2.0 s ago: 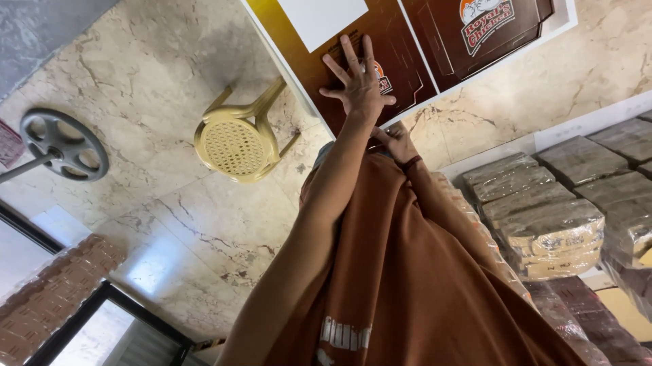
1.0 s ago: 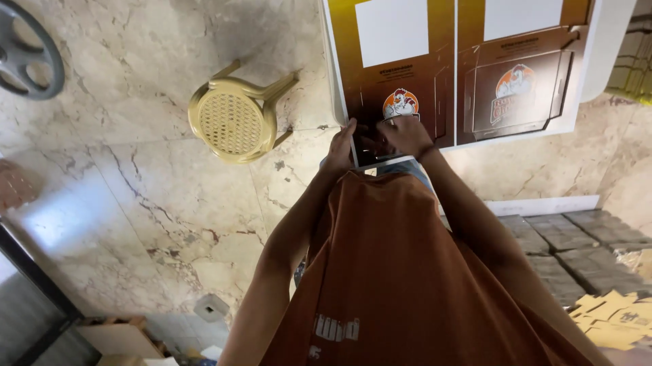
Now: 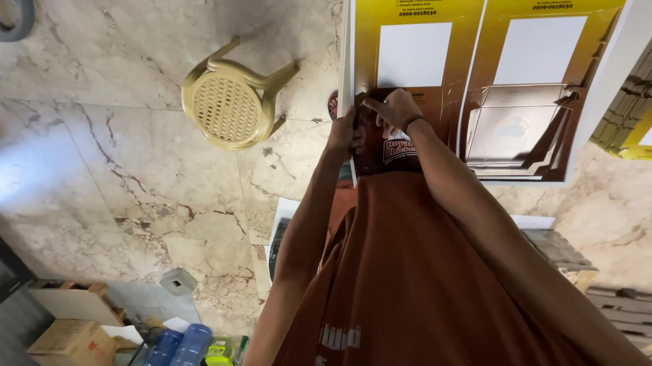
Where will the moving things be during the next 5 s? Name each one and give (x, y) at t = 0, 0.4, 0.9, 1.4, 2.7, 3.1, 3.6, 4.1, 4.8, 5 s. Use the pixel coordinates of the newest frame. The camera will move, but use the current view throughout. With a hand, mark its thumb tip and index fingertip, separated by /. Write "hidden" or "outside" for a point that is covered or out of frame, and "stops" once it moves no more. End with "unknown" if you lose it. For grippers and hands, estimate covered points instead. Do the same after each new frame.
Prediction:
printed die-cut cardboard sheets: (469, 71) (467, 67) (466, 73) (464, 85) stops
left hand: (353, 104)/(363, 126) (360, 96)/(370, 117) (380, 114)/(377, 106) (372, 155)/(378, 147) (413, 91)/(433, 40) (432, 90)/(430, 53) (462, 110)/(445, 123) (461, 98)/(470, 114) (459, 96)/(464, 117) (459, 97)/(464, 117)
right hand: (358, 100)/(378, 126) (358, 97)/(378, 124) (362, 98)/(375, 118) (446, 136)/(467, 146) (469, 116)/(461, 136) (455, 115)/(448, 135) (464, 117)/(477, 137) (472, 96)/(480, 118) (473, 88)/(479, 105) (473, 98)/(484, 115)

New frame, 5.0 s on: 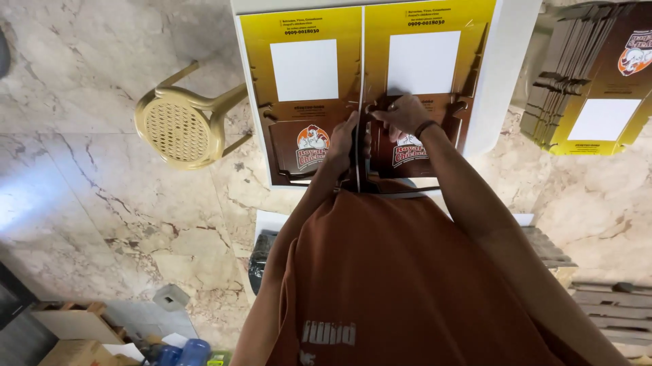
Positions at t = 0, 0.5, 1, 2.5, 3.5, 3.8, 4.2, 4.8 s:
printed die-cut cardboard sheets: (362, 96) (364, 97) (357, 105) (325, 132) (370, 126) (361, 100) (358, 80) (362, 88)
left hand: (356, 110)/(366, 128) (357, 104)/(370, 128) (361, 109)/(368, 134) (256, 156)/(258, 146) (312, 172)/(316, 171) (252, 156)/(234, 152) (284, 144)/(261, 120) (457, 145)/(455, 99)
right hand: (369, 109)/(384, 124) (369, 106)/(383, 122) (353, 110)/(362, 109) (396, 154)/(393, 153) (448, 188)/(451, 181) (455, 158)/(459, 153) (444, 161)/(444, 157) (457, 160)/(458, 167)

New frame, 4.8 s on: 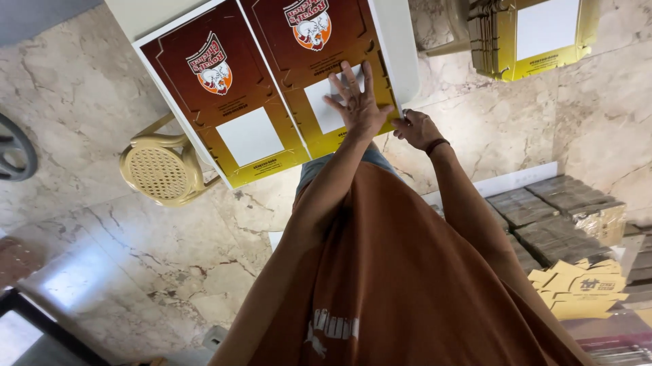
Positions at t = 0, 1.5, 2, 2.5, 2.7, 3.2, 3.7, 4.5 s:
printed die-cut cardboard sheets: (273, 81) (278, 80) (288, 72) (266, 75) stops
left hand: (394, 109)/(364, 62) (358, 89)/(361, 68) (390, 70)/(378, 49) (337, 114)/(359, 92) (317, 120)/(348, 111) (304, 109)/(347, 110) (313, 122)/(350, 106) (306, 107)/(349, 107)
right hand: (393, 122)/(398, 129) (394, 120)/(392, 116) (400, 105)/(407, 117) (357, 124)/(350, 130) (335, 128)/(333, 141) (330, 123)/(329, 137) (325, 132)/(324, 144) (309, 141)/(307, 149)

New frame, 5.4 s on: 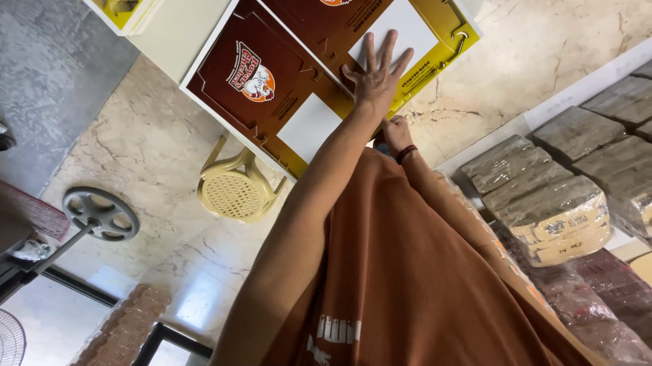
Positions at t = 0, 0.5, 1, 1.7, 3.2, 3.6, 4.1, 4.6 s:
printed die-cut cardboard sheets: (324, 69) (319, 66) (321, 64) (317, 63) (316, 59) stops
brown and yellow box blanks: hidden hidden hidden (368, 13) outside outside outside outside
left hand: (369, 79)/(410, 48) (367, 83)/(409, 45) (375, 97)/(411, 48) (410, 103)/(407, 70) (464, 75)/(465, 36) (432, 113)/(425, 94) (424, 161)/(401, 154) (437, 151)/(418, 148)
right hand: (377, 116)/(378, 135) (376, 115)/(389, 133) (377, 118)/(371, 131) (438, 58)/(443, 61) outside outside outside outside

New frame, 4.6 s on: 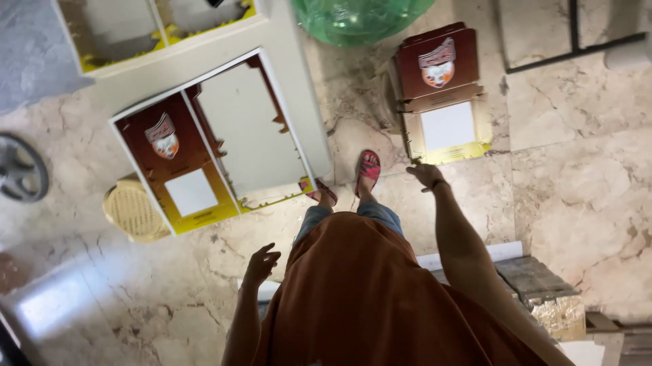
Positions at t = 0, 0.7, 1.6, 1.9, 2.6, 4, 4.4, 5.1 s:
printed die-cut cardboard sheets: (211, 150) (211, 150) (230, 156) (213, 149) (203, 144) (219, 149) (218, 153) (211, 144)
left hand: (280, 252)/(274, 243) (176, 231)/(177, 229) (174, 223)/(165, 213) (143, 169)/(119, 154) (117, 110)/(116, 103) (228, 194)/(205, 161) (236, 190)/(204, 155) (230, 195)/(207, 156)
right hand: (404, 169)/(414, 167) (327, 182)/(340, 181) (323, 176)/(332, 172) (301, 164)/(312, 158) (285, 88)/(276, 45) (236, 202)/(239, 205) (224, 200)/(231, 209) (228, 196)/(236, 201)

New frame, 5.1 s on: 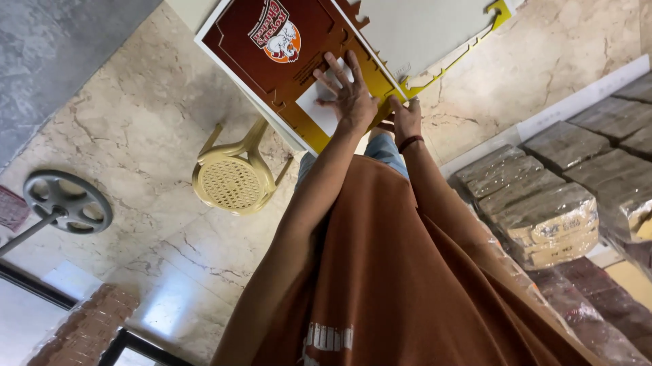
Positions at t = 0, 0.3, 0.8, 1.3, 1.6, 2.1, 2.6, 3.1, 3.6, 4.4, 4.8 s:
printed die-cut cardboard sheets: (348, 30) (349, 32) (354, 35) (349, 40) (355, 39) (354, 37) (349, 54) (353, 63) (350, 69) (350, 74) (344, 78)
left hand: (380, 100)/(346, 54) (377, 100)/(345, 54) (389, 107)/(354, 59) (365, 109)/(352, 64) (380, 106)/(354, 58) (333, 119)/(371, 95) (339, 117)/(372, 96) (327, 123)/(371, 114) (324, 127)/(364, 105) (337, 136)/(367, 107) (330, 129)/(368, 108)
right hand: (391, 96)/(397, 101) (391, 96)/(396, 100) (387, 101)/(386, 120) (389, 108)/(386, 111) (389, 104)/(388, 123) (366, 119)/(368, 135) (364, 127)/(365, 137) (347, 137)/(350, 154) (330, 158)/(332, 162) (341, 150)/(346, 139) (340, 153)/(341, 168)

